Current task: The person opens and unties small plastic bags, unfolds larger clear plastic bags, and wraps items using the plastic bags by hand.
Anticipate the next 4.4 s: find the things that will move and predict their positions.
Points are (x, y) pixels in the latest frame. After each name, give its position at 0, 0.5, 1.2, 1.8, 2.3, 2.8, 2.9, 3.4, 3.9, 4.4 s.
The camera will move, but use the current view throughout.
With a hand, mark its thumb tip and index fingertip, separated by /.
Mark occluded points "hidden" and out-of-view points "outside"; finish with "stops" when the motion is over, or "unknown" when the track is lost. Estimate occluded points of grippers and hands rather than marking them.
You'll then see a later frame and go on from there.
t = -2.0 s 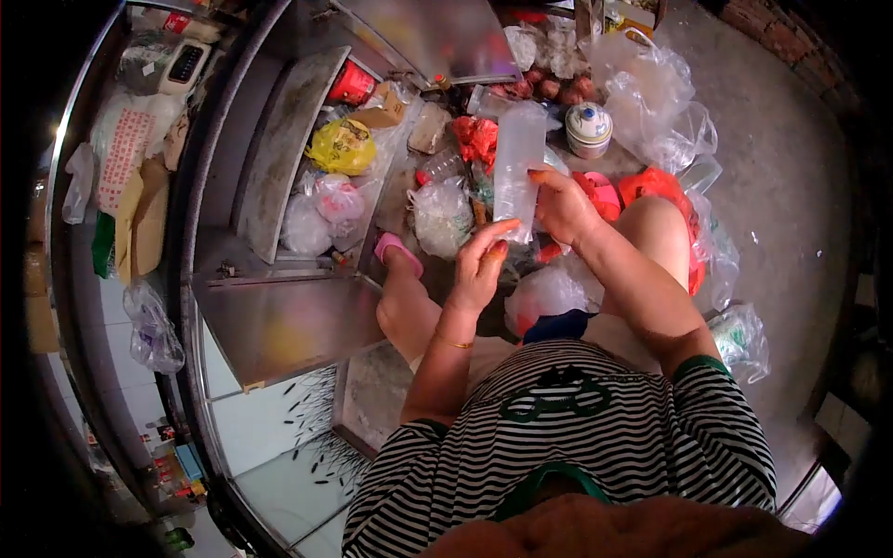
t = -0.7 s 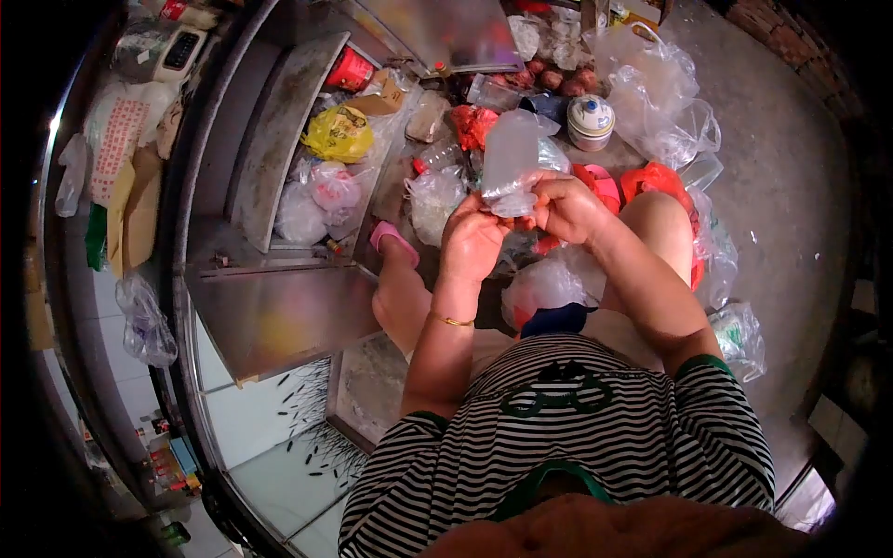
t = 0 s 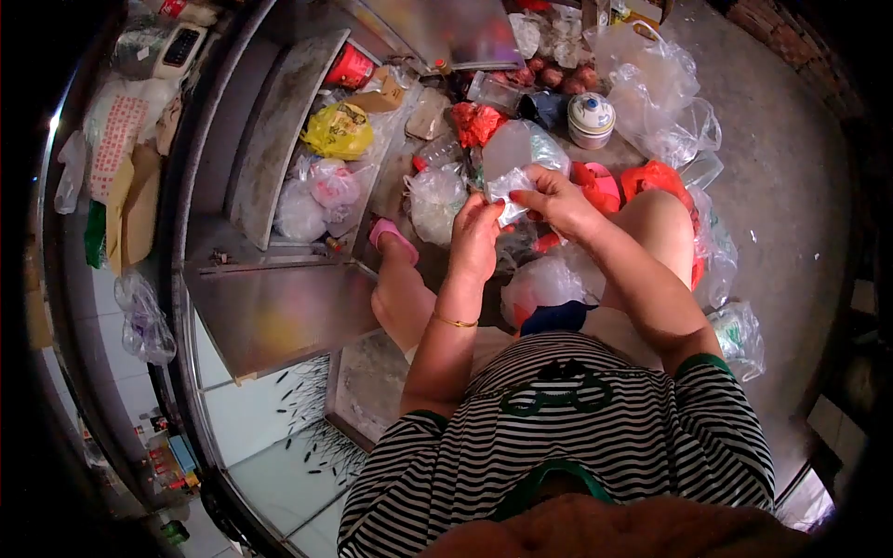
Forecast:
small clear plastic bag: (513, 174) (497, 147) (511, 158) (545, 145) (529, 139) (515, 148) (539, 158) (515, 154) (528, 171) (526, 177)
right hand: (512, 194)/(503, 186) (521, 194)/(508, 182) (518, 192)/(508, 183) (524, 182)/(512, 170) (520, 189)/(509, 176) (521, 195)/(512, 192) (525, 191)/(517, 189) (525, 188)/(511, 181) (523, 197)/(516, 191) (523, 193)/(510, 181)

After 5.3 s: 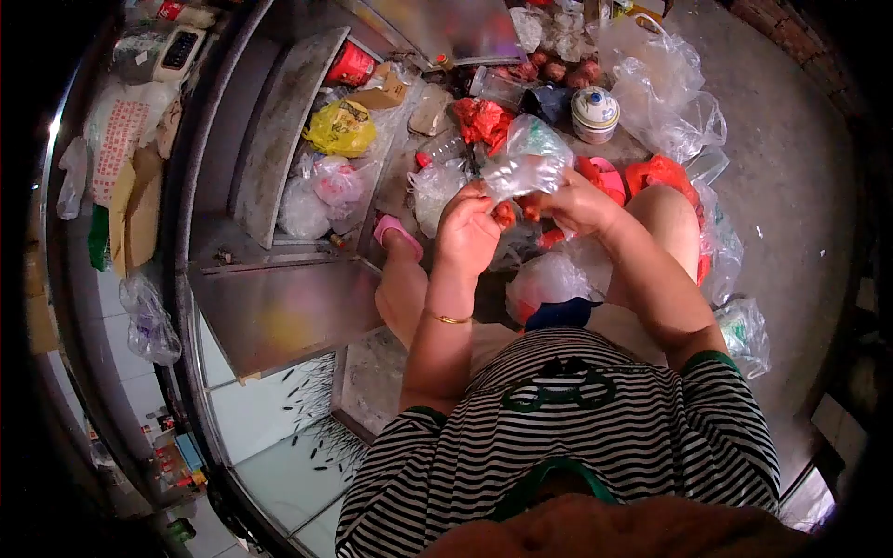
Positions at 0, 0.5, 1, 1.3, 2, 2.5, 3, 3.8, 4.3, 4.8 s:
small clear plastic bag: (520, 177) (513, 190) (514, 211) (510, 216) (555, 152) (566, 128) (565, 128) (573, 172) hidden hidden
large clear plastic bag with green print: (516, 244) (516, 244) (516, 244) (516, 244) (516, 244) (485, 225) (476, 192) (466, 175) (443, 156) (507, 184)
left hand: (483, 199)/(492, 180) (503, 200)/(502, 184) (480, 200)/(488, 191) (481, 198)/(490, 188) (482, 168)/(495, 165) (511, 237)/(509, 228) (469, 193)/(468, 188) (380, 169)/(373, 148) (347, 169)/(315, 128) (500, 256)/(500, 251)
right hand: (526, 188)/(515, 181) (521, 196)/(514, 193) (529, 198)/(512, 205) (527, 191)/(512, 199) (571, 165)/(557, 142) (576, 138)/(565, 123) (574, 142)/(563, 122) (583, 178)/(570, 167) (595, 193)/(583, 176) (590, 233)/(590, 233)

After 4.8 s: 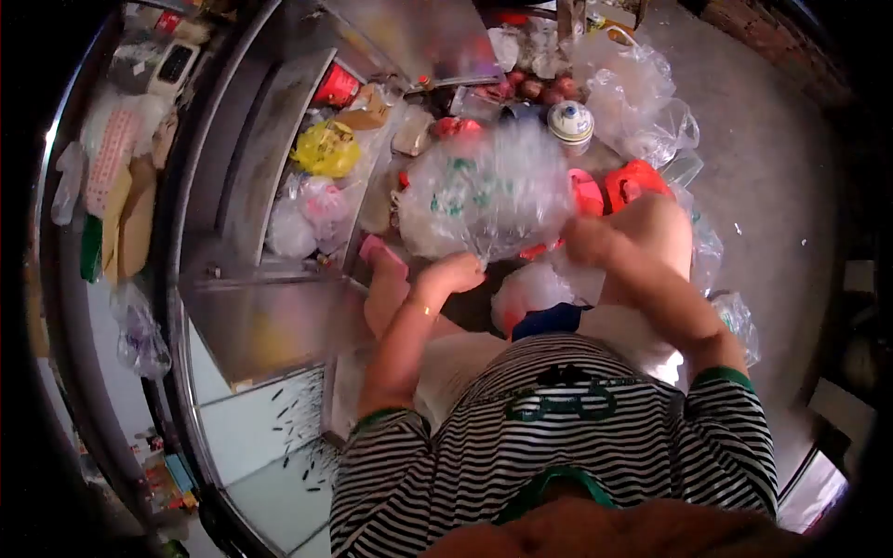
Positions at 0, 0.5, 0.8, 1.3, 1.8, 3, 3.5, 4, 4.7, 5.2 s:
small clear plastic bag: hidden hidden hidden hidden hidden (702, 256) (653, 314) (687, 355) (687, 341) (656, 327)
large clear plastic bag with green print: (488, 193) (498, 203) (504, 179) (482, 135) (512, 196) (517, 175) (523, 188) (527, 192) (545, 180) (540, 173)
left hand: (484, 263)/(484, 260) (472, 265)/(474, 242) (434, 201)/(419, 173) (394, 202)/(376, 170) (457, 249)/(455, 239) (428, 185)/(422, 169) (430, 177)/(423, 160) (426, 169)/(417, 155) (434, 156)/(426, 140) (430, 162)/(420, 144)
right hand: (570, 237)/(570, 237) (565, 269)/(567, 269) (563, 255)/(558, 243) (577, 266)/(571, 253) (567, 277)/(561, 267) (709, 256)/(709, 247) (661, 313)/(663, 305) (696, 351)/(699, 349) (693, 339)/(696, 336) (680, 349)/(687, 347)

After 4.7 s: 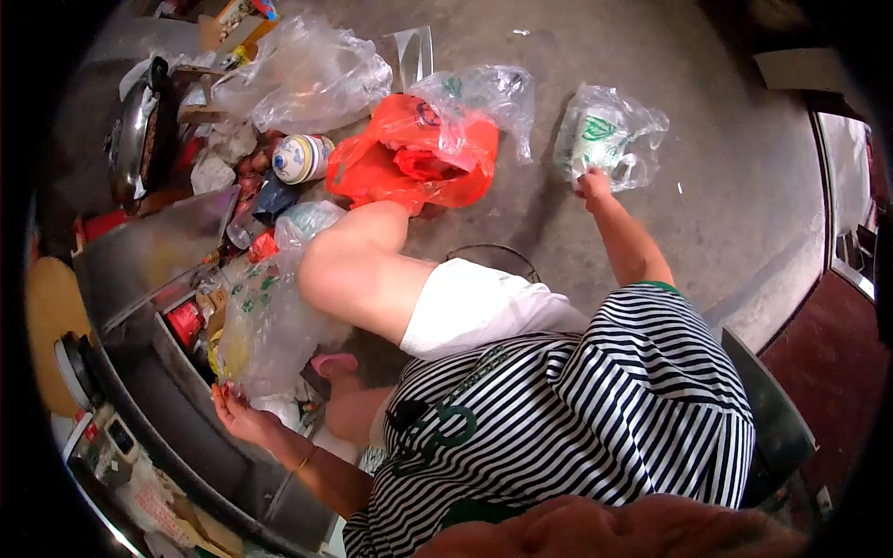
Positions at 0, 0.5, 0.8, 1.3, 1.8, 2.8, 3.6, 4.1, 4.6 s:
small clear plastic bag: (580, 177) (543, 192) (543, 192) (543, 192) hidden hidden hidden hidden hidden
large clear plastic bag with green print: (272, 315) (264, 319) (266, 334) (259, 378) (265, 394) (243, 356) (213, 403) (189, 393) (229, 384)
left hand: (226, 392)/(216, 385) (228, 399)/(217, 392) (228, 404)/(215, 401) (228, 419)/(202, 413) (380, 451)/(381, 439) (206, 389)/(199, 374) (187, 456)/(182, 441) (176, 440)/(173, 415) (196, 419)/(196, 407)
right hand: (579, 177)/(580, 169) (578, 194)/(585, 183) (582, 177)/(584, 164) (230, 304)/(205, 301) (204, 334)/(196, 334) (209, 343)/(199, 316) (171, 259)/(165, 288) (195, 353)/(211, 371) (195, 305)/(194, 318)

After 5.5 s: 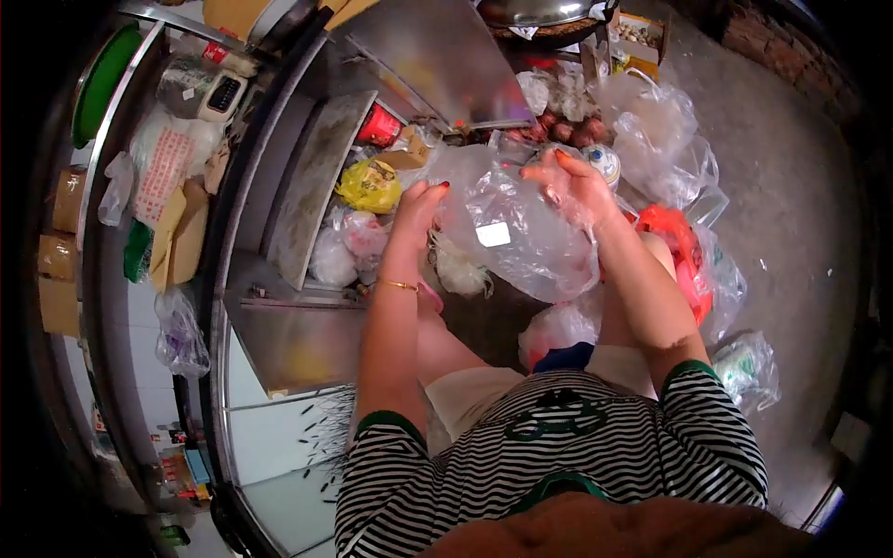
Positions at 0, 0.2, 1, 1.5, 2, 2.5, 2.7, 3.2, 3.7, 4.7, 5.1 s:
large clear plastic bag with green print: (511, 226) (504, 208) (458, 172) (433, 197) (464, 243) (489, 203) (489, 199) (493, 218) (515, 227) (505, 250) (503, 222)
left hand: (443, 189)/(444, 190) (429, 173)/(429, 176) (336, 180)/(338, 171) (360, 182)/(383, 177) (367, 215)/(381, 219) (359, 208)/(383, 202) (360, 210)/(386, 203) (366, 213)/(384, 211) (440, 222)/(451, 214) (485, 206)/(473, 145) (450, 179)/(444, 171)
right hand: (567, 152)/(546, 152) (555, 160)/(530, 148) (596, 145)/(589, 132) (560, 169)/(559, 147) (533, 172)/(515, 152) (566, 141)/(553, 131) (569, 137)/(552, 126) (551, 149)/(552, 144) (538, 163)/(550, 155) (512, 199)/(504, 177) (508, 212)/(516, 153)

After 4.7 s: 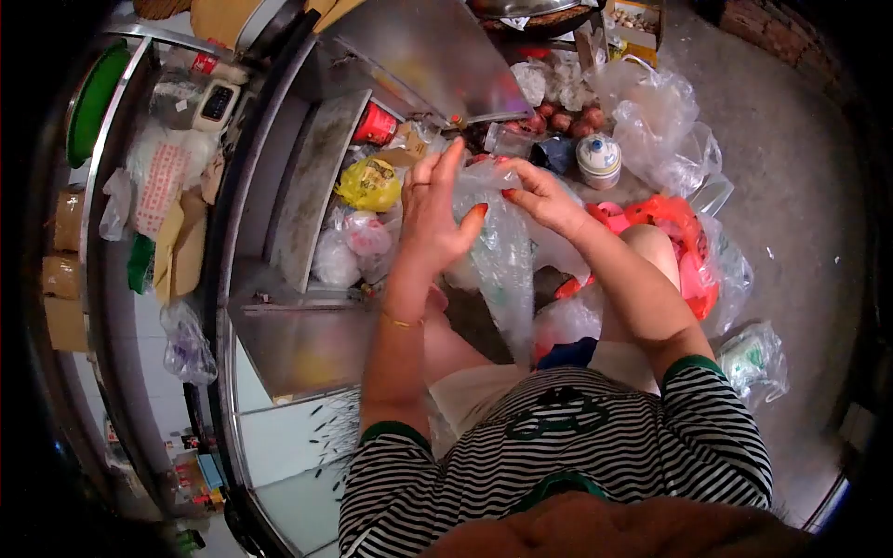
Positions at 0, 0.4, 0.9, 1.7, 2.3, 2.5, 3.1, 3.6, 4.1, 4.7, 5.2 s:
large clear plastic bag with green print: (500, 251) (497, 222) (465, 220) (419, 244) (482, 251) (588, 266) (602, 281) (642, 283) (614, 266) (608, 260) (619, 276)
left hand: (476, 207)/(460, 146) (440, 180)/(434, 173) (406, 244)/(418, 223) (357, 284)/(337, 277) (364, 257)/(360, 244) (485, 252)/(495, 247) (537, 273)/(545, 266) (570, 271)/(581, 270) (562, 274)/(572, 267) (563, 269)/(566, 259) (551, 286)/(557, 266)
right hand: (507, 198)/(497, 175) (502, 212)/(507, 150) (509, 212)/(498, 162) (507, 255)/(501, 185) (619, 169)/(616, 154) (723, 175)/(728, 159) (646, 285)/(643, 250) (602, 349)/(583, 305) (599, 298)/(592, 278) (606, 294)/(598, 258) (697, 312)/(694, 287)

